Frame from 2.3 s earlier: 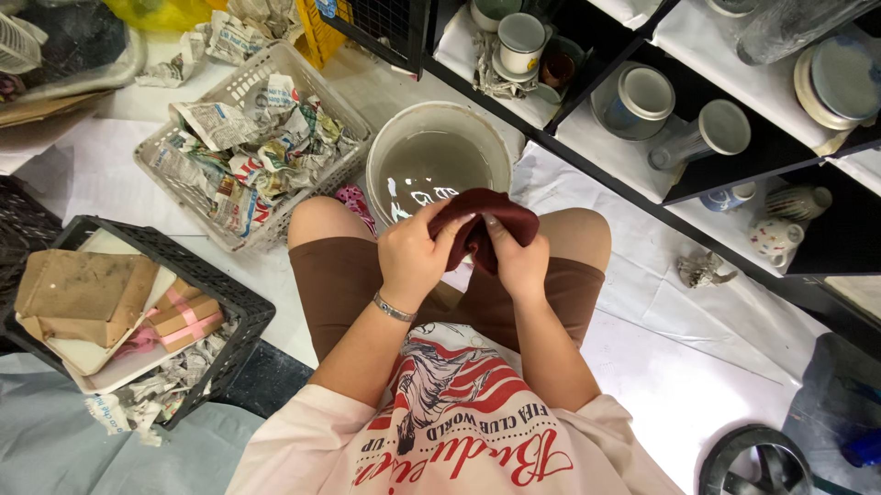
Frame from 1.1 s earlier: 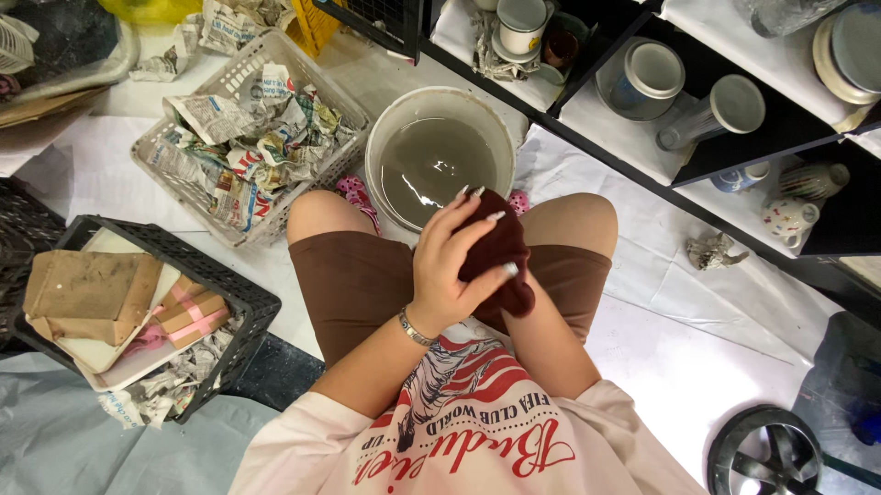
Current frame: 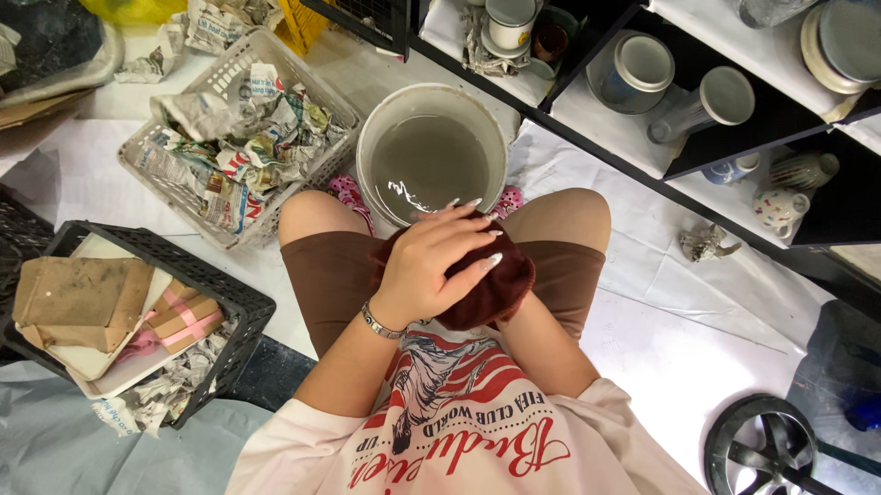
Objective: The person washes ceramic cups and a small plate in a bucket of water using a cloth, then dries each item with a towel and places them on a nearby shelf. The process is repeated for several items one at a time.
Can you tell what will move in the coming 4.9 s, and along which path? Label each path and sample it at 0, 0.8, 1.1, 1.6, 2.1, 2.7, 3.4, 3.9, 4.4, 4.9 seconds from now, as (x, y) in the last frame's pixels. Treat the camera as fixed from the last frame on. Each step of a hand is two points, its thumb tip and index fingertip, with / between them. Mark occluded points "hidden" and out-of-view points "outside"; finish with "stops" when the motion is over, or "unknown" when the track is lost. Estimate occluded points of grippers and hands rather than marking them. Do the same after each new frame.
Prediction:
dark red cloth: (489, 282) (473, 263) (460, 229) (497, 193) (460, 232) (488, 235) (435, 275) (393, 261) stops
white bowl with colorful pattern: hidden (497, 282) (477, 264) (496, 245) (403, 231) (418, 243) (589, 227) outside outside outside
left hand: (492, 265)/(492, 239) (479, 210)/(474, 203) (455, 199)/(453, 191) (498, 281)/(466, 209) (361, 229)/(408, 195) (387, 224)/(428, 208) (428, 217)/(455, 223) (386, 233)/(385, 222) (379, 236)/(377, 229) (380, 240)/(379, 228)
right hand: (477, 221)/(444, 211) (470, 229)/(448, 216) (467, 230)/(448, 216) (496, 224)/(478, 204) (473, 250)/(478, 217) (526, 224)/(516, 199) (606, 232)/(601, 221) outside outside outside

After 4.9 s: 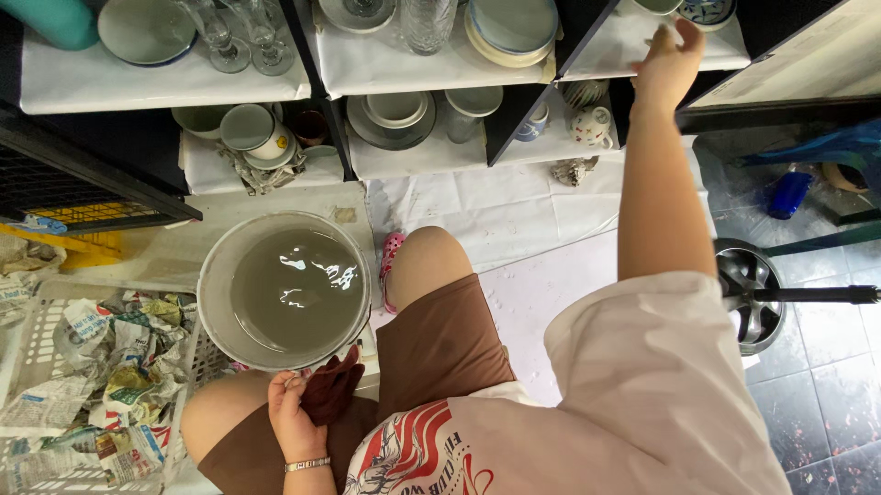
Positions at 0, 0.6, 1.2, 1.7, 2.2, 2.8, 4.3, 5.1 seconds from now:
dark red cloth: (332, 388) (336, 381) (394, 233) (528, 23) (515, 13) (515, 13) (515, 13) hidden
blue and white checkered cup: (705, 7) (705, 7) (705, 7) (705, 7) (705, 7) outside (409, 249) (334, 309)
left hand: (301, 383)/(292, 373) (272, 390)/(294, 356) (269, 405)/(269, 382) (267, 400)/(269, 378) (256, 405)/(260, 379) (252, 411)/(257, 382) (218, 394)/(192, 392) (207, 407)/(202, 406)
right hand: (661, 31)/(676, 20) (365, 370)/(344, 346) (443, 225)/(430, 168) (523, 26)/outside (685, 13)/outside (680, 28)/outside (446, 251)/(441, 249) (349, 322)/(348, 314)

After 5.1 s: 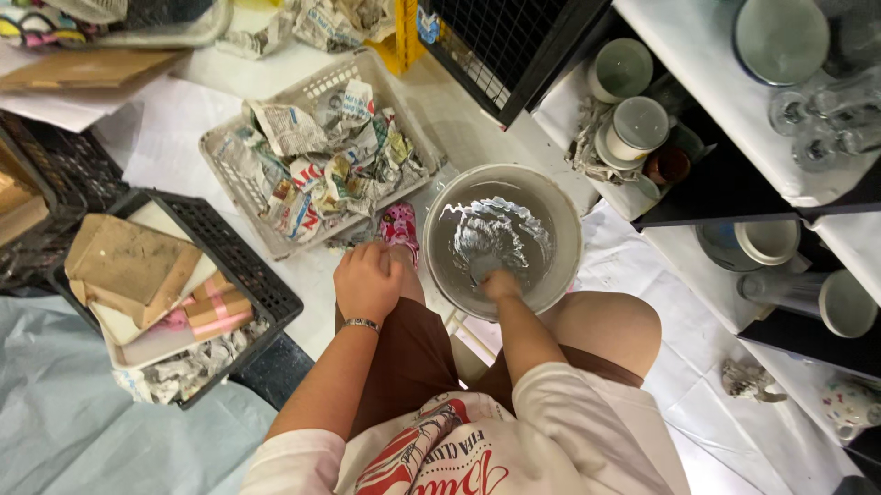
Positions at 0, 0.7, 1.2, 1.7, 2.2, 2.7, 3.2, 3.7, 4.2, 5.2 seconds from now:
blue and white checkered cup: (485, 269) (483, 268) (469, 283) (478, 285) (480, 288) (482, 290) (485, 288) (478, 289) (481, 288) (485, 255)
right hand: (476, 286)/(479, 277) (484, 255)/(492, 259) (461, 290)/(479, 274) (467, 285)/(491, 263) (470, 290)/(479, 271) (470, 272)/(477, 268) (477, 263)/(488, 269) (469, 271)/(475, 272) (481, 262)/(490, 271) (488, 264)/(503, 237)

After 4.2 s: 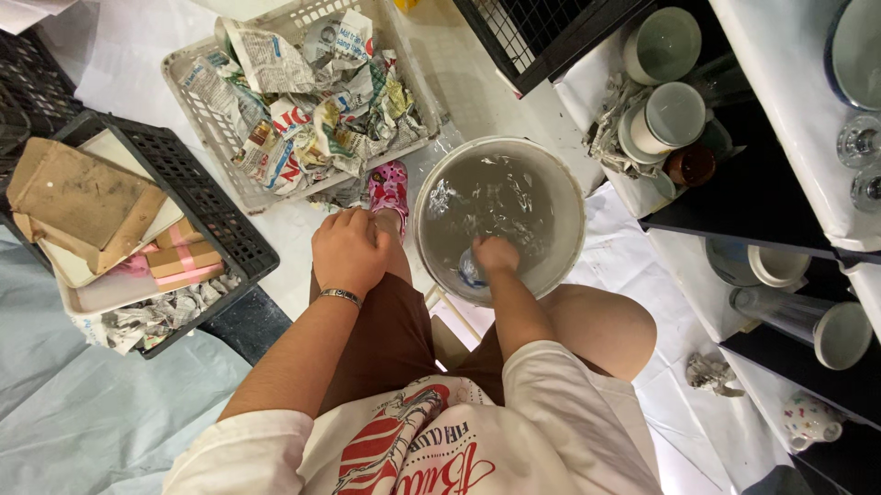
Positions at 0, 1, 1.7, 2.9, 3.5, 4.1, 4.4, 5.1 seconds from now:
blue and white checkered cup: (472, 267) (481, 234) (475, 225) (476, 231) (473, 250) (481, 252) (479, 231) (476, 234)
right hand: (475, 238)/(483, 247) (482, 241)/(501, 214) (479, 236)/(495, 206) (475, 248)/(490, 214) (472, 266)/(476, 232) (487, 266)/(489, 238) (476, 251)/(488, 218) (469, 250)/(485, 217)

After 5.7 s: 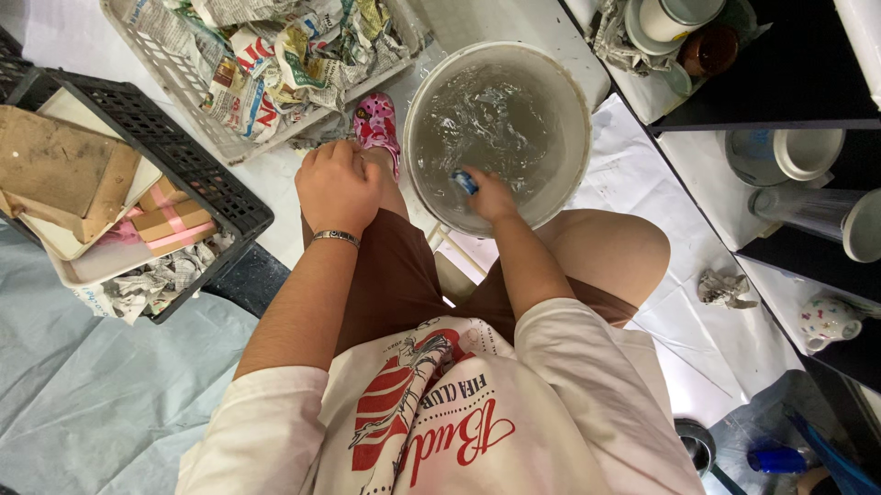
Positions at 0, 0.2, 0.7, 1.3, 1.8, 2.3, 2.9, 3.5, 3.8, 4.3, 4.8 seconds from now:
blue and white checkered cup: (465, 182) (466, 159) (469, 184) (505, 140) (594, 122) (502, 170) (475, 200) (466, 166) (468, 167) (464, 168) (458, 159)
left hand: (362, 161)/(358, 153) (362, 160)/(358, 152) (367, 161)/(360, 152) (367, 159)/(359, 152) (368, 161)/(360, 152) (429, 187)/(419, 153) (465, 218)/(474, 164) (462, 192)/(449, 142) (462, 192)/(449, 142) (460, 191)/(448, 142) (456, 181)/(439, 129)
right hand: (471, 201)/(467, 165) (474, 185)/(470, 147) (482, 199)/(469, 169) (501, 167)/(520, 126) (588, 167)/(592, 130) (510, 188)/(531, 145) (489, 226)/(469, 190) (541, 161)/(549, 156) (565, 151)/(574, 157) (601, 193)/(616, 176) (616, 250)/(645, 219)

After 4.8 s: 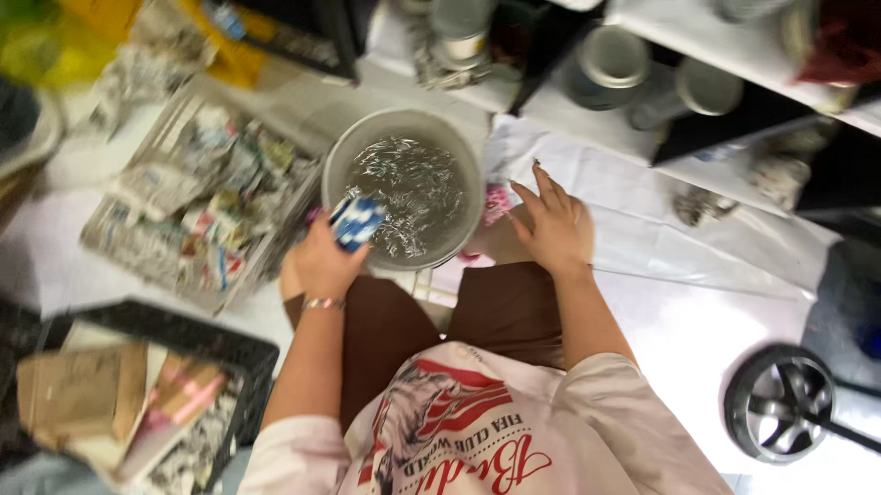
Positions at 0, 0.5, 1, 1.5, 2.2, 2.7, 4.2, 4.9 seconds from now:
dark red cloth: (845, 48) (845, 48) (845, 48) (811, 16) outside (578, 208) (535, 203) (577, 215)
blue and white checkered cup: (357, 223) (353, 219) (357, 223) (360, 226) (371, 229) (378, 228) (365, 230) (396, 217)
left hand: (366, 240)/(328, 210) (360, 239)/(331, 210) (362, 244)/(336, 211) (365, 244)/(338, 213) (378, 247)/(348, 219) (384, 248)/(353, 220) (369, 241)/(342, 222) (380, 210)/(381, 216)
right hand: (513, 219)/(515, 184) outside outside outside outside (603, 183)/(595, 170) (571, 201)/(568, 194) (635, 181)/(631, 192)

